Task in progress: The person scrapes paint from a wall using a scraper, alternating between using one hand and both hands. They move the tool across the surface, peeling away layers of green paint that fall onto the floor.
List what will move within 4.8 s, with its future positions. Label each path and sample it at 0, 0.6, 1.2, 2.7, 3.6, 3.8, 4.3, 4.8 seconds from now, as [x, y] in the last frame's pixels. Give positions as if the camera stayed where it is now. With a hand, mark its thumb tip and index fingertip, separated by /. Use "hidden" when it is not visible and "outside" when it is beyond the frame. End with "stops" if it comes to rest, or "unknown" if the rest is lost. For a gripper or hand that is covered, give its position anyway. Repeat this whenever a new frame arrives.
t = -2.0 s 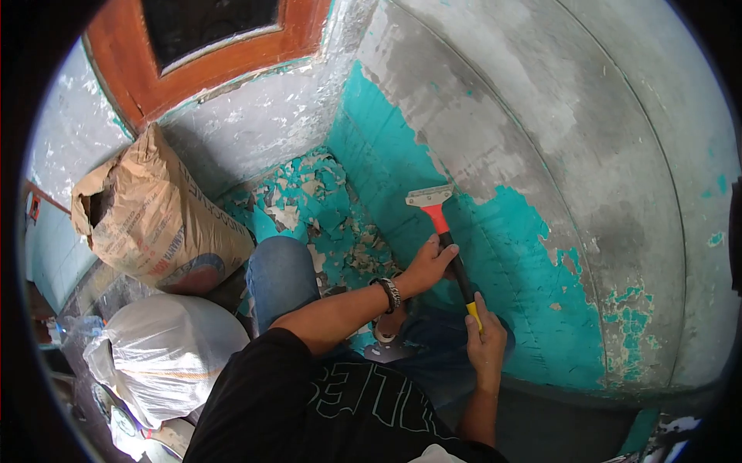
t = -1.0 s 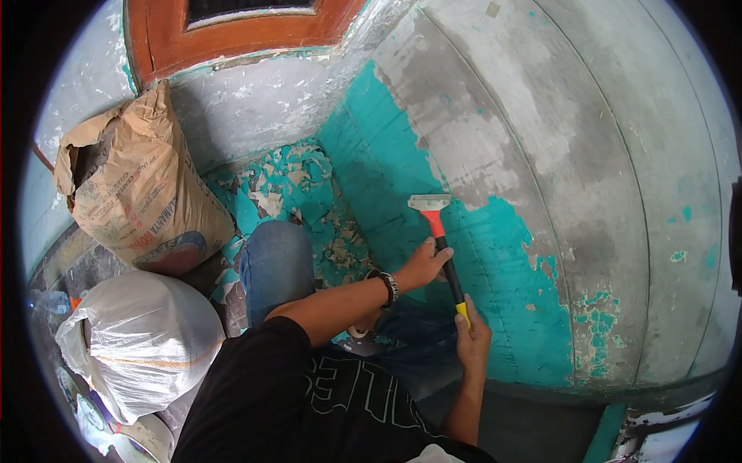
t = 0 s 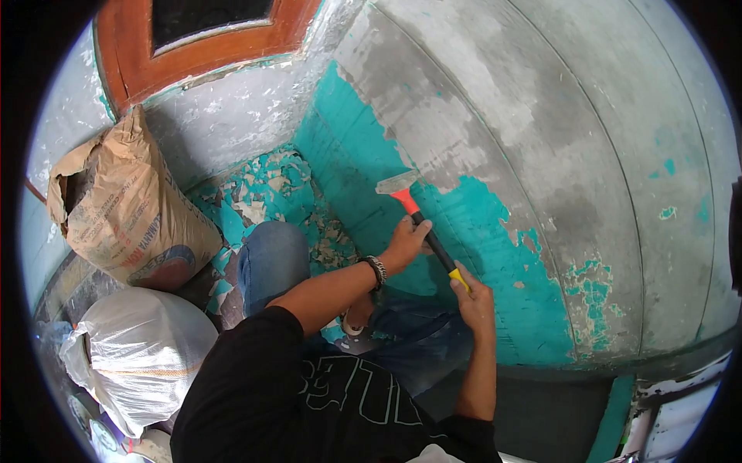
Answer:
red, black and yellow paint scraper: [425, 228] [374, 170] [393, 182] [398, 202] [415, 241] [413, 222] [416, 214] [436, 209]
left hand: [428, 220]/[424, 224] [376, 160]/[376, 168] [399, 178]/[392, 184] [403, 196]/[398, 204] [422, 240]/[417, 243] [418, 220]/[413, 223] [419, 210]/[416, 215] [434, 211]/[432, 212]
right hand: [454, 279]/[457, 262] [401, 225]/[404, 209] [414, 241]/[413, 229] [416, 265]/[418, 252] [420, 304]/[424, 291] [424, 282]/[429, 269] [439, 268]/[439, 256] [460, 264]/[442, 261]

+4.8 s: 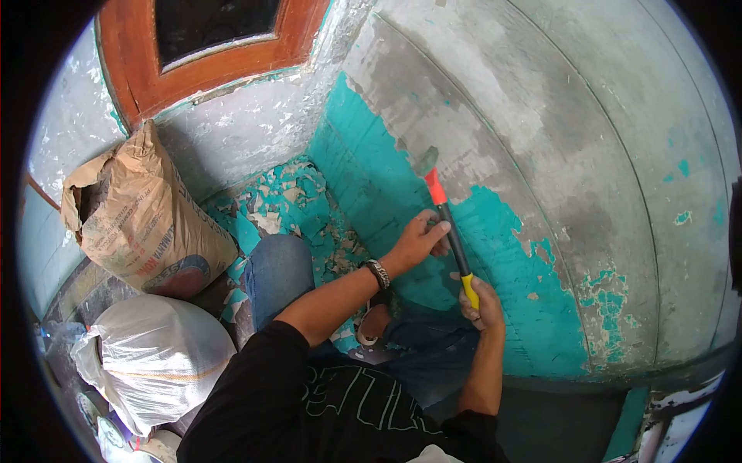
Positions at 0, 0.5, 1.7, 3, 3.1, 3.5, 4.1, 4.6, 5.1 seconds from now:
red, black and yellow paint scraper: [448, 220] [448, 223] [434, 222] [436, 221] [436, 220] [438, 221] [437, 218] [416, 200] [419, 205]
left hand: [445, 222]/[443, 224] [448, 231]/[445, 226] [440, 225]/[438, 223] [442, 226]/[439, 218] [441, 226]/[438, 218] [442, 222]/[438, 217] [441, 220]/[437, 218] [418, 198]/[419, 200] [419, 203]/[424, 206]
right hand: [472, 276]/[454, 273] [462, 276]/[458, 264] [462, 272]/[470, 253] [463, 271]/[467, 258] [462, 271]/[466, 258] [459, 268]/[463, 256] [459, 267]/[462, 256] [442, 248]/[449, 234] [449, 254]/[458, 236]

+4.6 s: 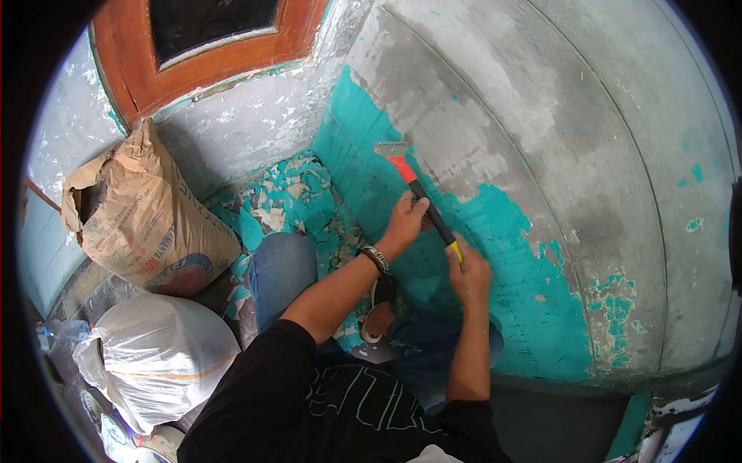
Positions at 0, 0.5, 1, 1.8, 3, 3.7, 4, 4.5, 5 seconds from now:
red, black and yellow paint scraper: [422, 198] [425, 204] [429, 204] [448, 222] [480, 302] [486, 269] [481, 262] [428, 216] [470, 265]
left hand: [424, 196]/[425, 198] [425, 202]/[430, 205] [433, 203]/[432, 206] [423, 203]/[427, 200] [427, 212]/[425, 169] [460, 236]/[459, 241] [488, 270]/[474, 259] [435, 215]/[426, 212] [477, 269]/[465, 258]
right hand: [448, 248]/[455, 233] [455, 255]/[465, 236] [458, 258]/[467, 242] [476, 277]/[484, 265] [474, 352]/[471, 345] [486, 322]/[480, 318] [484, 323]/[477, 321] [438, 272]/[436, 269] [471, 331]/[482, 312]

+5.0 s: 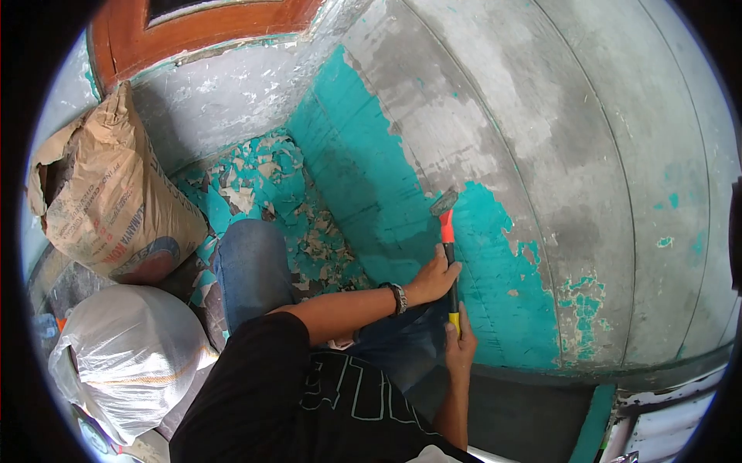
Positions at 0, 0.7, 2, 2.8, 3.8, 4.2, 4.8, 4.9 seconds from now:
red, black and yellow paint scraper: [450, 258] [432, 260] [398, 210] [440, 254] [391, 196] [423, 242] [430, 240] [430, 239]
left hand: [457, 262]/[444, 251] [437, 252]/[434, 257] [397, 196]/[400, 203] [446, 272]/[441, 264] [398, 202]/[395, 205] [429, 251]/[423, 248] [434, 236]/[429, 234] [435, 237]/[431, 234]
right hand: [449, 322]/[459, 304] [449, 322]/[453, 302] [421, 278]/[426, 255] [436, 312]/[452, 295] [387, 261]/[393, 244] [407, 283]/[413, 266] [422, 285]/[422, 276] [424, 283]/[423, 275]

